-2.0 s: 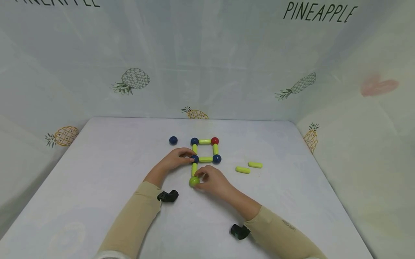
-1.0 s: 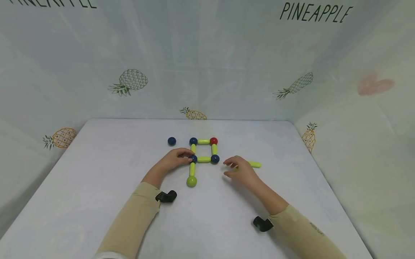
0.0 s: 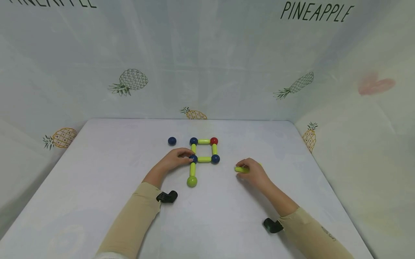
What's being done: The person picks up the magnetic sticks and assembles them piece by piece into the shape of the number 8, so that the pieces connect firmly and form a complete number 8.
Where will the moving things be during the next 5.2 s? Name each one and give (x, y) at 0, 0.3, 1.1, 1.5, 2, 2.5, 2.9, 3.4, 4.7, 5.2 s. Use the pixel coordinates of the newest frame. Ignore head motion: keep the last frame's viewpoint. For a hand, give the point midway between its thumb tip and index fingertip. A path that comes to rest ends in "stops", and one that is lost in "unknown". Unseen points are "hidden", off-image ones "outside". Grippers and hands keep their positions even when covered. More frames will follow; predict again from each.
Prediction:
lime green magnetic stick: (242, 170) (242, 170) (236, 170) (228, 172) (219, 172) (210, 175) (206, 176) (204, 179) (205, 181) (204, 182)
right hand: (239, 172) (240, 173) (235, 173) (226, 174) (216, 175) (208, 178) (204, 180) (203, 182) (205, 184) (205, 171)

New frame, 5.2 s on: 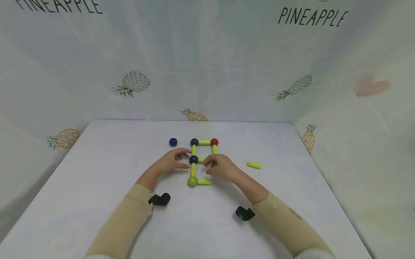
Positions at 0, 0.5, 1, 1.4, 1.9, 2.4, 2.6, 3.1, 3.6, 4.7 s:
dark blue magnetic ball: (173, 142) (173, 142) (173, 142) (173, 142) (173, 142) (173, 142) (173, 142) (173, 144) (176, 146) (196, 153)
left hand: (191, 161) (182, 159) (172, 157) (166, 153) (159, 150) (154, 150) (154, 150) (154, 150) (162, 147) (182, 156)
right hand: (205, 171) (198, 160) (186, 153) (179, 148) (173, 144) (166, 144) (167, 145) (167, 146) (172, 149) (192, 155)

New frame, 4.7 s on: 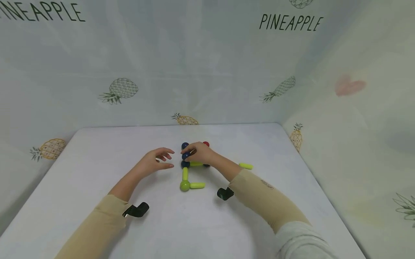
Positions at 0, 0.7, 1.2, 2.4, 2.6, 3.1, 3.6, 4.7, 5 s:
dark blue magnetic ball: (186, 156) (197, 166) (202, 173) (209, 178) (209, 178) (209, 182) stops
left hand: (173, 160) (181, 174) (184, 184) (185, 187) (185, 187) (184, 187) (184, 187) (184, 171) (184, 167)
right hand: (183, 158) (194, 168) (199, 176) (207, 182) (207, 183) (207, 186) (207, 186) (231, 170) (237, 167)

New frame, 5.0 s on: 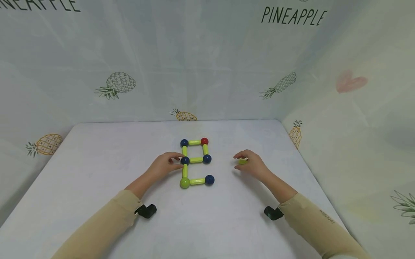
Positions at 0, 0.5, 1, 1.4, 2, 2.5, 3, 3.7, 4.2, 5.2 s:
lime green magnetic stick: (244, 162) (244, 162) (243, 162) (239, 163) (228, 163) (219, 162) (212, 163) (209, 166) stops
right hand: (236, 164) (242, 164) (244, 165) (240, 165) (226, 164) (217, 164) (211, 161) (208, 165) stops

